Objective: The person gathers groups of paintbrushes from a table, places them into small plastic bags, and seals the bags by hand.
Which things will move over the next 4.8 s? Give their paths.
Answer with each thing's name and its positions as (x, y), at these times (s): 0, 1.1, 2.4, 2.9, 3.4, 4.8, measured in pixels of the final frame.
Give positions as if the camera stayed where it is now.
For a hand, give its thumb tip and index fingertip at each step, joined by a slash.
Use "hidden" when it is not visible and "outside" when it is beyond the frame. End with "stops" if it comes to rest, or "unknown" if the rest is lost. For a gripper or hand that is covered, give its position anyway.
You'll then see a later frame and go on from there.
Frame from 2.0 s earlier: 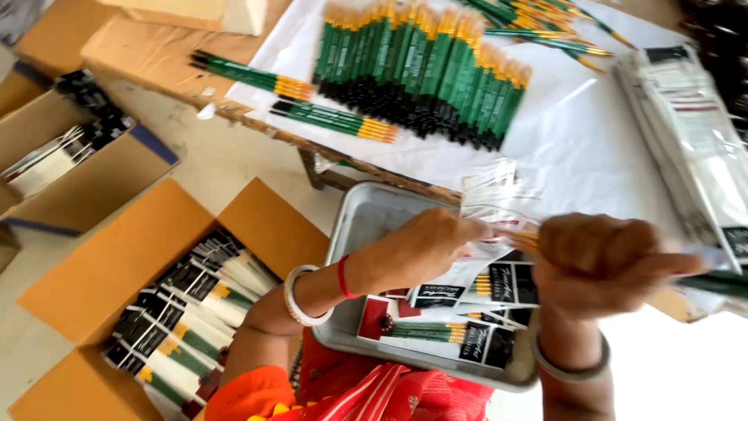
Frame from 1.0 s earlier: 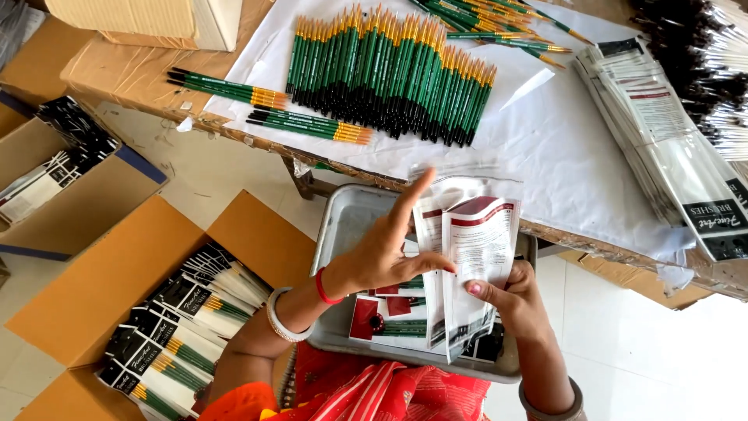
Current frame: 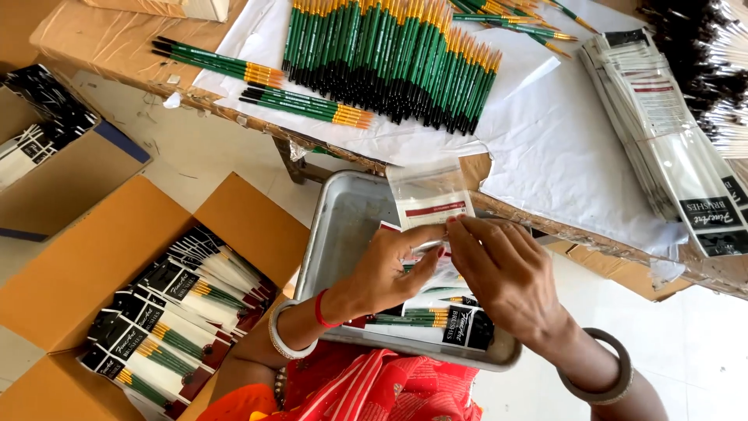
clear printed plastic brush bag: (435, 271) (436, 289) (435, 266) stops
clear printed plastic brush bag: (432, 210) (428, 222) (413, 229) (391, 250) (394, 253) (501, 223)
bunch of green paintbrushes: hidden (430, 298) (433, 259) stops
bunch of green paintbrushes: (306, 106) (306, 106) (306, 106) (306, 106) (304, 117) (511, 209)
left hand: (442, 255)/(456, 230) (424, 267)/(437, 253) (416, 245)/(413, 205) (399, 290)/(405, 278) (397, 293)/(404, 282) (488, 228)/(484, 211)
right hand: (455, 249)/(457, 225) (486, 271)/(488, 272) (453, 205)/(442, 218) (381, 178)/(373, 177) (315, 128)/(317, 113) (573, 241)/(555, 198)

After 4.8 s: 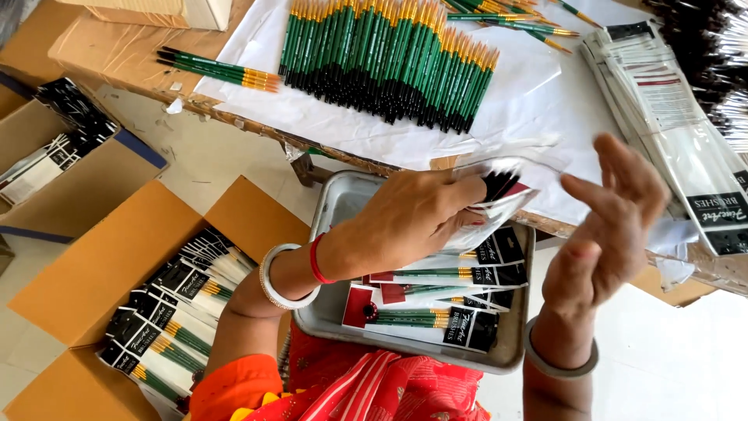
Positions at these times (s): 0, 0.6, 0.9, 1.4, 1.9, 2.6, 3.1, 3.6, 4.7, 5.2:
clear printed plastic brush bag: (489, 213) (466, 269) (434, 272) (450, 280) (462, 289) (446, 281) (436, 279) (542, 289) (447, 245) (447, 245)
clear printed plastic brush bag: hidden (436, 222) (451, 206) (463, 225) (463, 239) (433, 225) (433, 229) (408, 173) (430, 277) (376, 241)
bunch of green paintbrushes: (489, 196) (458, 278) (430, 276) hidden hidden (439, 284) (430, 284) (539, 287) (432, 245) (432, 245)
left hand: (475, 218)/(470, 200) (445, 234)/(459, 200) (446, 235)/(460, 220) (453, 267)/(472, 236) (446, 279)/(478, 253) (441, 264)/(449, 250) (426, 268)/(431, 261) (406, 238)/(399, 224) (435, 300)/(438, 258) (397, 298)/(398, 282)
right hand: (555, 230)/(541, 185) (440, 282)/(449, 252) (462, 272)/(451, 262) (467, 260)/(466, 238) (595, 273)/(591, 267) (495, 270)/(498, 270) (483, 279)/(483, 273) (505, 273)/(507, 260) (463, 246)/(456, 254) (416, 259)/(407, 253)

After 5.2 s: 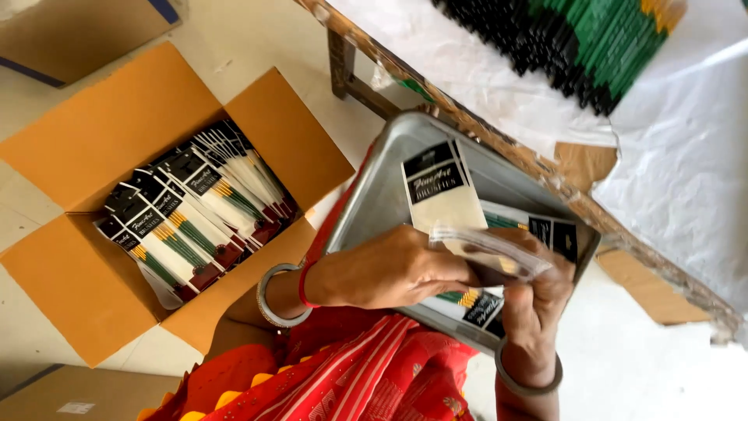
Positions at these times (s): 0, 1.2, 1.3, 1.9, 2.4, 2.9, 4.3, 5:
clear printed plastic brush bag: (458, 222) (415, 216) (418, 206) (520, 233) (608, 243) (578, 280) (534, 278) (486, 280)
clear printed plastic brush bag: hidden hidden hidden (597, 125) hidden hidden (572, 231) (522, 222)
bunch of green paintbrushes: hidden outside outside outside (736, 270) (600, 275) hidden (470, 281)
left hand: (462, 295)/(470, 278) (407, 216)/(407, 206) (408, 213)/(407, 202) (553, 217)/(588, 191) (658, 269)/(655, 244) (686, 331)/(698, 300) (552, 270)/(585, 256) (505, 271)/(531, 262)
right hand: (519, 270)/(491, 247) outside outside outside outside (549, 290)/(559, 266) (722, 320)/(737, 314) (557, 282)/(561, 284)

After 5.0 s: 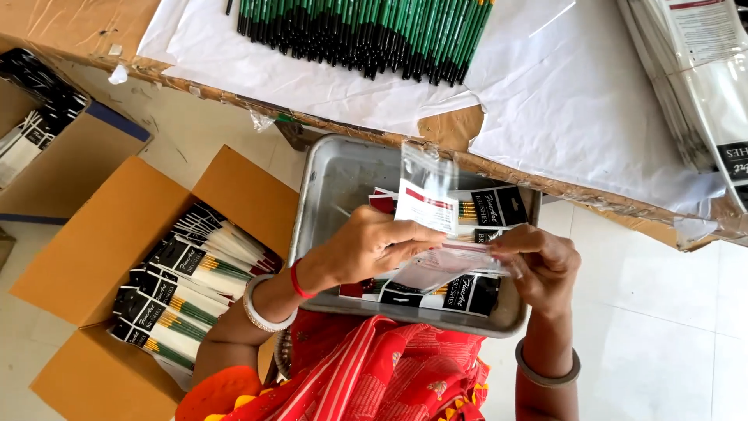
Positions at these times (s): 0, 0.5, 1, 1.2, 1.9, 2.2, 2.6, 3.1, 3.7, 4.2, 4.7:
clear printed plastic brush bag: (442, 264) (436, 241) (468, 251) (471, 229) stops
clear printed plastic brush bag: (427, 201) (440, 191) (363, 158) (457, 230) (452, 252) (435, 144) (425, 106) (422, 113) (432, 133) (423, 113) (419, 113)
bunch of green paintbrushes: (435, 270) (431, 251) (472, 249) (462, 232) stops
bunch of green paintbrushes: hidden hidden hidden hidden hidden (491, 2) (511, 10) (546, 38) (475, 24) stops
left hand: (431, 250)/(445, 234) (427, 229)/(424, 218) (396, 201)/(388, 141) (453, 260)/(465, 209) (448, 223)/(457, 214) (420, 94)/(417, 93) (416, 87)/(411, 85) (414, 82)/(407, 51) outside (513, 6)/outside (506, 17)/outside
right hand: (500, 245)/(503, 245) (489, 237)/(487, 236) (479, 263)/(482, 225) (440, 306)/(471, 231) (537, 158)/(507, 175) outside outside (491, 46)/(485, 37) (433, 82)/(422, 81) (426, 94)/(416, 86) (425, 95)/(415, 85)

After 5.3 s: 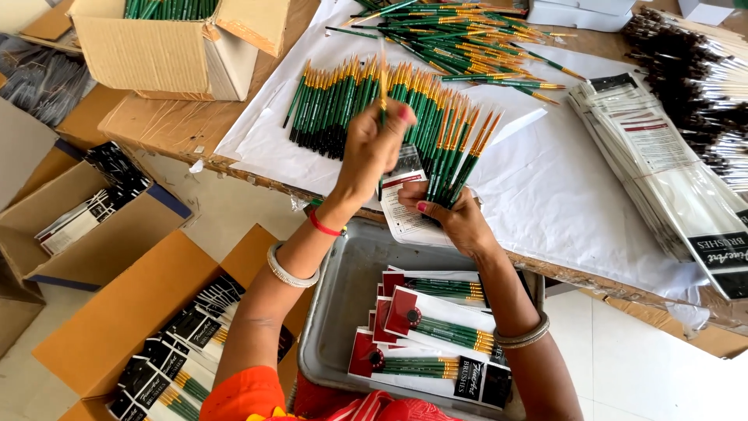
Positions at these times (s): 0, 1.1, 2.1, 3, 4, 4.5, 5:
clear printed plastic brush bag: (409, 210) (402, 199) (406, 209) (414, 211) (414, 177) (415, 190) (434, 293)
bunch of green paintbrushes: (456, 161) (438, 168) (450, 152) (441, 149) (606, 202) (462, 190) (490, 314)
left hand: (396, 114)/(405, 122) (391, 103)/(389, 112) (468, 147)/(483, 139) (447, 172)/(438, 145) (417, 151)/(445, 166) (415, 180)/(427, 213) (424, 292)/(423, 274)
right hand: (420, 207)/(410, 192) (412, 206)/(402, 203) (416, 201)/(409, 191) (422, 194)/(417, 194) (639, 182)/(589, 199) (455, 193)/(463, 196) (451, 312)/(456, 313)

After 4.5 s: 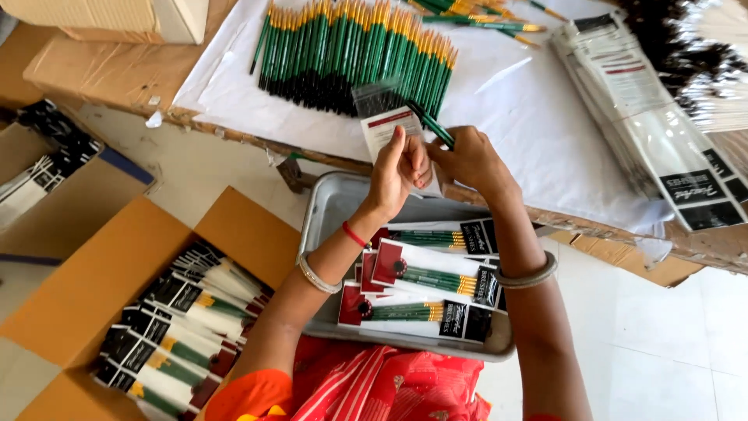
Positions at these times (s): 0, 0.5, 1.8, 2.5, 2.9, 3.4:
clear printed plastic brush bag: (395, 140) (423, 250) (442, 247) (436, 297) (429, 263) (450, 278)
bunch of green paintbrushes: (444, 138) (479, 264) (469, 252) (428, 311) hidden hidden
left hand: (395, 129)/(409, 166) (413, 250)/(412, 231) (440, 269)/(431, 253) (430, 272)/(428, 234) (424, 254)/(437, 236) (434, 285)/(450, 258)
right hand: (437, 142)/(446, 145) (442, 268)/(446, 268) (511, 207)/(493, 198) (436, 306)/(434, 293) (459, 255)/(465, 240) (571, 259)/(569, 255)

